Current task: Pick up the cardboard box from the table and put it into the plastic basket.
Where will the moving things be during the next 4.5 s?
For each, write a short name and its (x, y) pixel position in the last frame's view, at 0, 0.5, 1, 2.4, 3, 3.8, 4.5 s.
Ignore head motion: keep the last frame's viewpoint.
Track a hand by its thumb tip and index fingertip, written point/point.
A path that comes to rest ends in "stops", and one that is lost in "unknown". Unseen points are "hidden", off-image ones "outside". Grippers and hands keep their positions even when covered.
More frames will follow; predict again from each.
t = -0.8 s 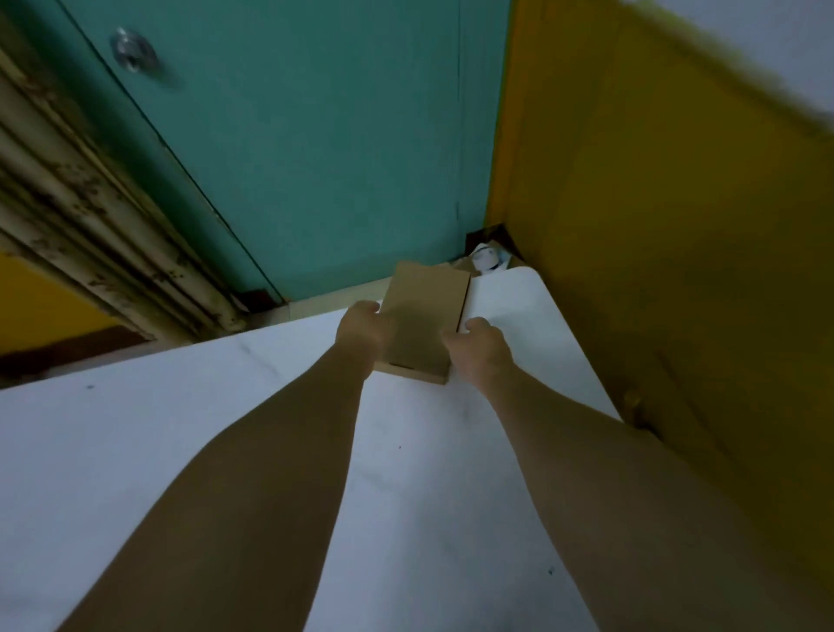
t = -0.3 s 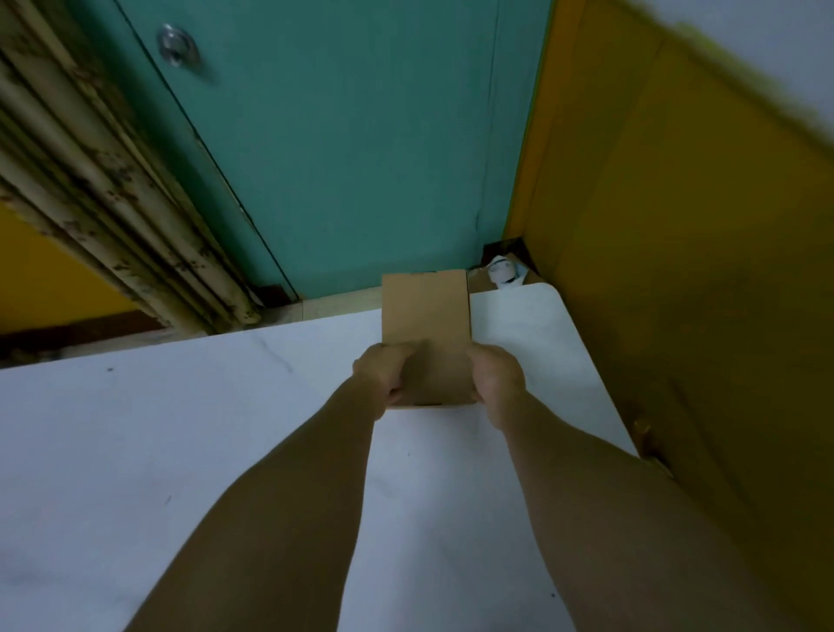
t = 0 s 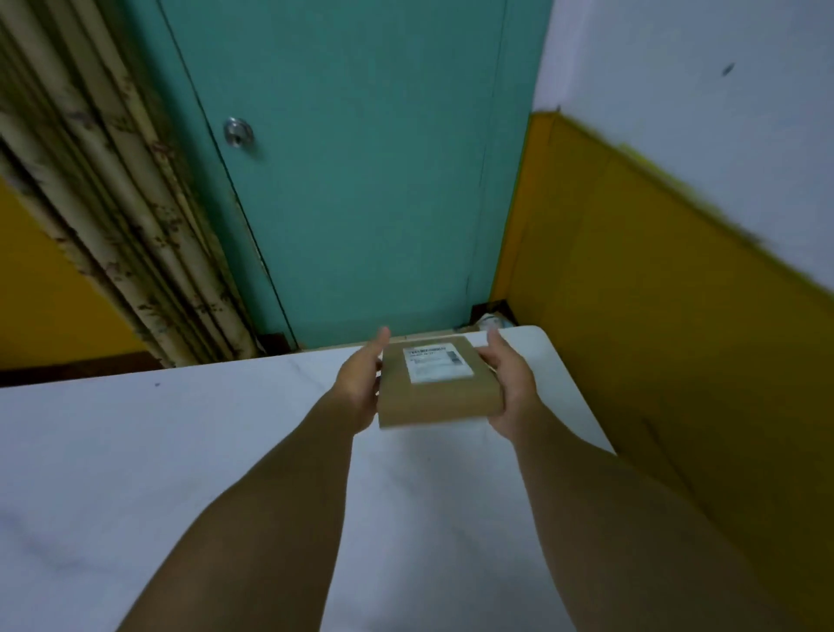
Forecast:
flat brown cardboard box with shipping label: (438, 379) (363, 425) (341, 416) hidden hidden outside outside
left hand: (393, 335)/(402, 359) (322, 419)/(301, 370) (291, 416)/(262, 353) unknown
right hand: (484, 335)/(461, 350) (391, 413)/(419, 362) (374, 409)/(401, 344) unknown

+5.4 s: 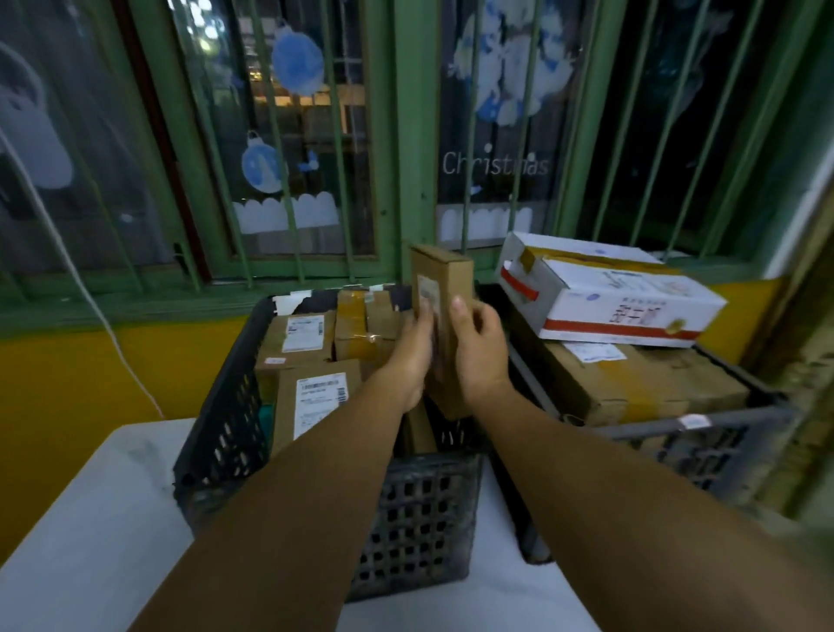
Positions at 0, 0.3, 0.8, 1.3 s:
flat brown cardboard box with shipping label: (443, 328) (450, 360) (439, 393) (438, 412)
left hand: (431, 295)/(450, 309) (439, 333)/(472, 346) (434, 339)/(457, 356) (427, 414)/(436, 393)
right hand: (454, 300)/(450, 303) (465, 331)/(452, 335) (441, 342)/(442, 340) (450, 409)/(446, 401)

